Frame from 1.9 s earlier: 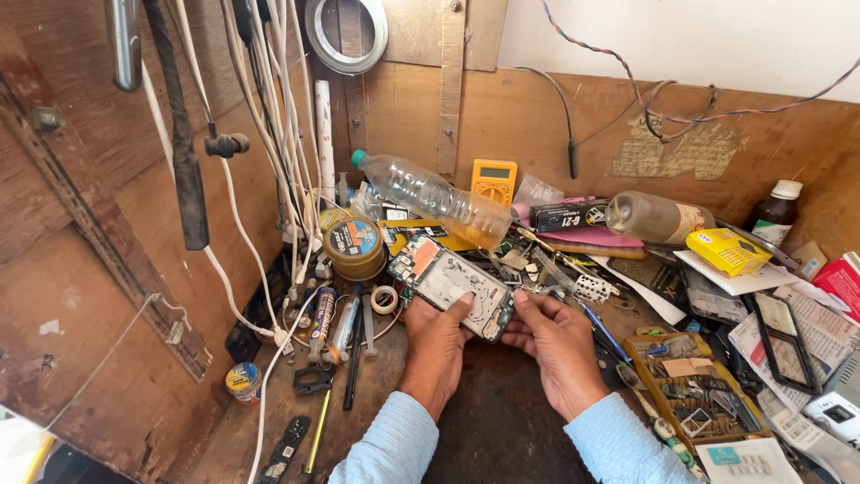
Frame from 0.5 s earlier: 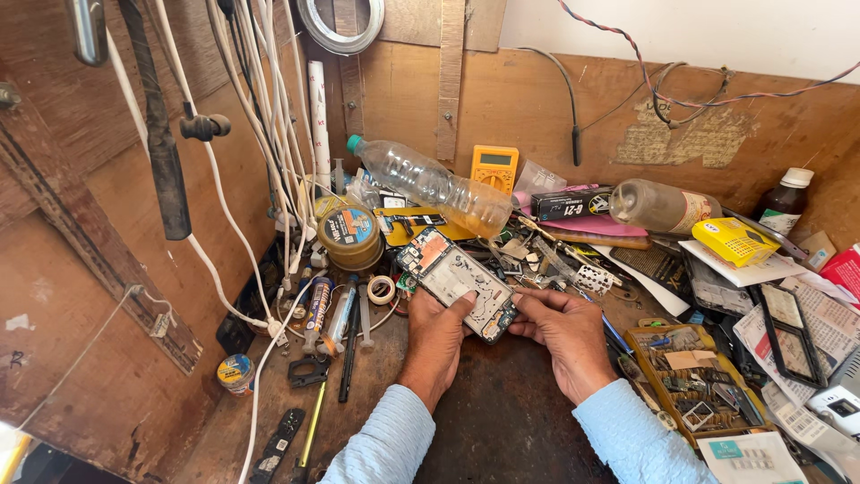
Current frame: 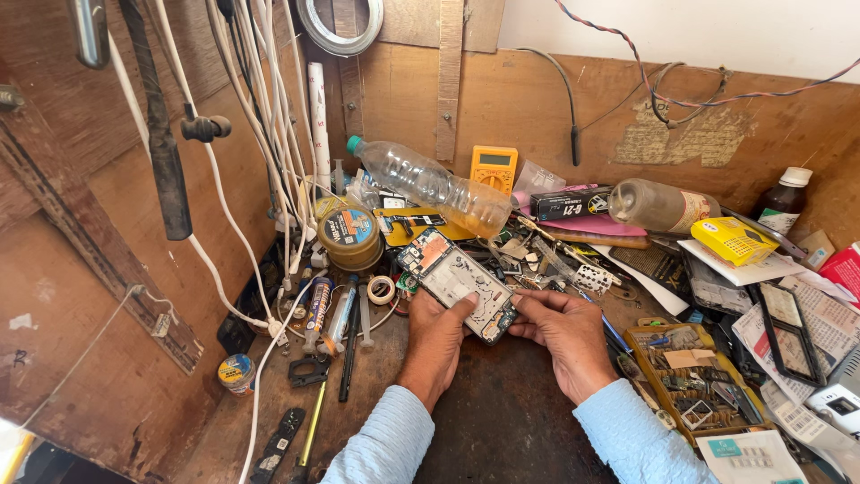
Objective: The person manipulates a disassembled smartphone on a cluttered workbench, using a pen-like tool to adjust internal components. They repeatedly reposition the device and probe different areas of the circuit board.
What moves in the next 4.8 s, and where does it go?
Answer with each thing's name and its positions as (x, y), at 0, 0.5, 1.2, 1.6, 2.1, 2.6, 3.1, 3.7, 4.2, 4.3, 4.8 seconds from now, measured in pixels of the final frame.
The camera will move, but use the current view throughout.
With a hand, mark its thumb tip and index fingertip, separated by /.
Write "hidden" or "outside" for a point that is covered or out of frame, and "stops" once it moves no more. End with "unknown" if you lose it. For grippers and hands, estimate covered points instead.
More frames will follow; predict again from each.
left hand: (473, 295)/(457, 275) (498, 307)/(469, 267) (493, 305)/(459, 272) (492, 308)/(458, 272) (491, 307)/(457, 273) (492, 307)/(458, 274) (492, 308)/(457, 275) (485, 310)/(464, 279) stops
right hand: (520, 298)/(514, 294) (518, 298)/(510, 296) (517, 295)/(507, 295) (515, 295)/(507, 299) (511, 301)/(504, 298) (510, 303)/(505, 299) (511, 303)/(506, 298) (512, 301)/(508, 299) (507, 306)/(506, 297) stops

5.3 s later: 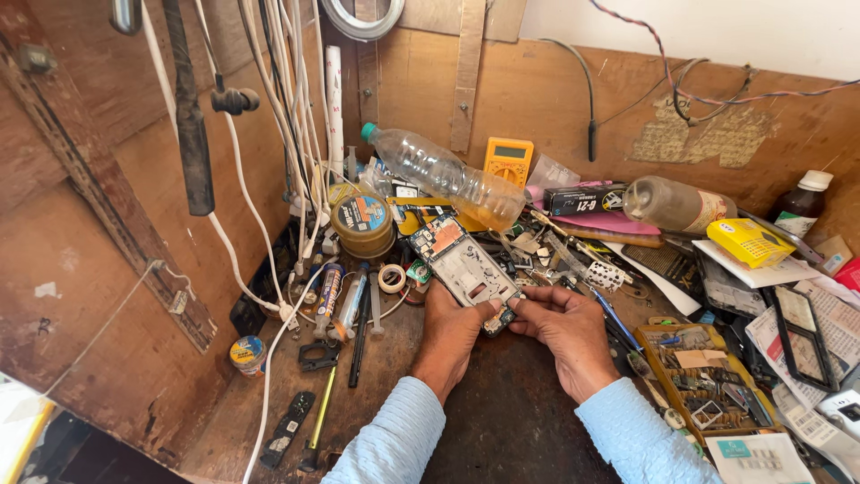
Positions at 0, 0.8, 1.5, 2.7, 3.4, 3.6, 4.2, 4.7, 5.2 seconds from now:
disassembled smartphone: (469, 273) (468, 273) (469, 273) (472, 274) (499, 295) (504, 304) (507, 308) (513, 326) (503, 334)
left hand: (497, 303)/(475, 273) (497, 303)/(475, 272) (503, 303)/(474, 273) (491, 302)/(473, 269) (513, 321)/(509, 290) (507, 310)/(486, 280) (488, 310)/(466, 261) (495, 326)/(477, 274) (483, 328)/(470, 280)
right hand: (518, 301)/(519, 294) (522, 297)/(521, 292) (523, 298)/(521, 294) (524, 312)/(539, 289) (507, 363)/(551, 317) (510, 372)/(562, 326) (522, 360)/(563, 334) (549, 332)/(543, 333) (534, 340)/(531, 341)

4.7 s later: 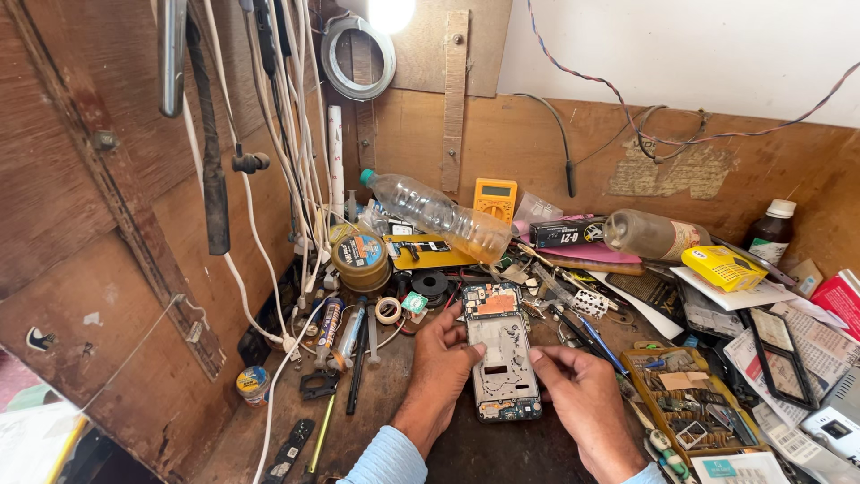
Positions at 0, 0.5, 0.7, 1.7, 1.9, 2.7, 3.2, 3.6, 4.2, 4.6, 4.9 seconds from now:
disassembled smartphone: (500, 351) (490, 360) (487, 366) (482, 373) (482, 374) (482, 371) (481, 369) stops
left hand: (482, 351)/(465, 303) (472, 353)/(459, 310) (472, 359)/(464, 317) (474, 370)/(453, 333) (472, 371)/(451, 329) (463, 356)/(443, 313) (470, 359)/(439, 312) (505, 371)/(443, 307) (505, 394)/(454, 316) (508, 400)/(454, 320) (504, 402)/(452, 319)
right hand: (533, 356)/(528, 358) (520, 364)/(518, 366) (518, 364)/(521, 367) (514, 370)/(519, 369) (515, 372)/(518, 370) (519, 355)/(519, 349) (510, 366)/(513, 359) (527, 360)/(516, 352) (525, 364)/(517, 353) (523, 367)/(519, 355) (524, 375)/(522, 359)

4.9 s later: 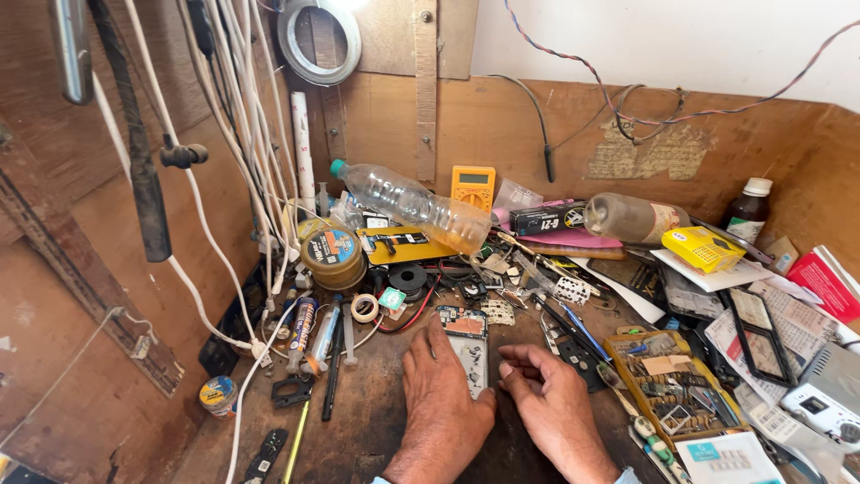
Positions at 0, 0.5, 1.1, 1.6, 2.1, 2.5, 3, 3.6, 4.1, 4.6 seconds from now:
left hand: (486, 400)/(429, 316) (483, 399)/(428, 314) (476, 413)/(418, 329) (469, 415)/(414, 334) (478, 414)/(413, 333) (480, 415)/(416, 332) (485, 408)/(418, 326) (464, 399)/(392, 313) (461, 415)/(394, 324) (463, 416)/(395, 326)
right hand: (506, 369)/(504, 352) (505, 371)/(505, 355) (500, 371)/(501, 355) (498, 367)/(504, 354) (497, 368)/(502, 355) (499, 368)/(503, 355) (500, 369)/(501, 352) (502, 369)/(505, 353) (497, 340)/(490, 344) (493, 347)/(493, 345)

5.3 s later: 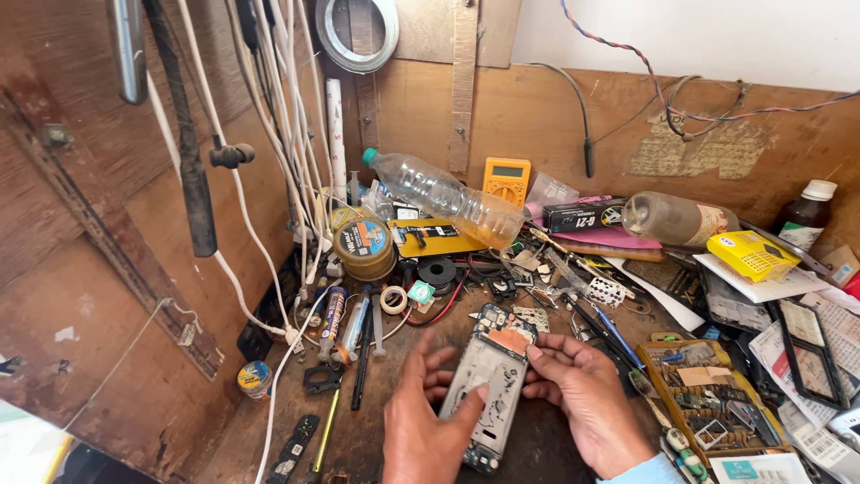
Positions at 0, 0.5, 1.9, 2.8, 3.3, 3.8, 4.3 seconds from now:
disassembled smartphone: (486, 386) (499, 384) (506, 371) (495, 369) (500, 373) (498, 372) (499, 360)
left hand: (479, 391)/(425, 326) (493, 383)/(487, 362) (520, 373)/(497, 346) (485, 366)/(481, 344) (460, 354)/(479, 362) (456, 337)/(465, 347) (459, 324)/(466, 337)
right hand: (535, 351)/(531, 342) (521, 333)/(513, 325) (513, 323)/(507, 335) (524, 330)/(513, 342) (523, 349)/(511, 342) (519, 348)/(510, 338) (520, 336)/(514, 327)

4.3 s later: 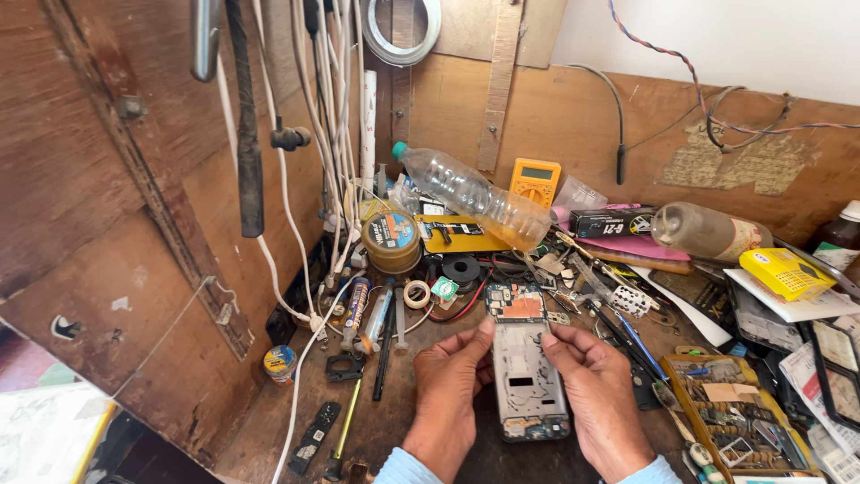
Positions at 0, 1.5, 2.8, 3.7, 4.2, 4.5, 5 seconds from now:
disassembled smartphone: (525, 362) (520, 375) (517, 366) (525, 347) (521, 355) (514, 357) (507, 359)
left hand: (488, 323)/(493, 335) (509, 325)/(500, 313) (497, 319)/(484, 310) (435, 296)/(483, 297) (496, 311)/(487, 306) (489, 311)/(488, 296) (480, 318)/(477, 298)
right hand: (549, 339)/(541, 330) (559, 335)/(537, 341) (560, 338)/(541, 338) (529, 378)/(553, 339) (512, 404)/(563, 325) (547, 367)/(558, 342) (542, 364)/(540, 350)

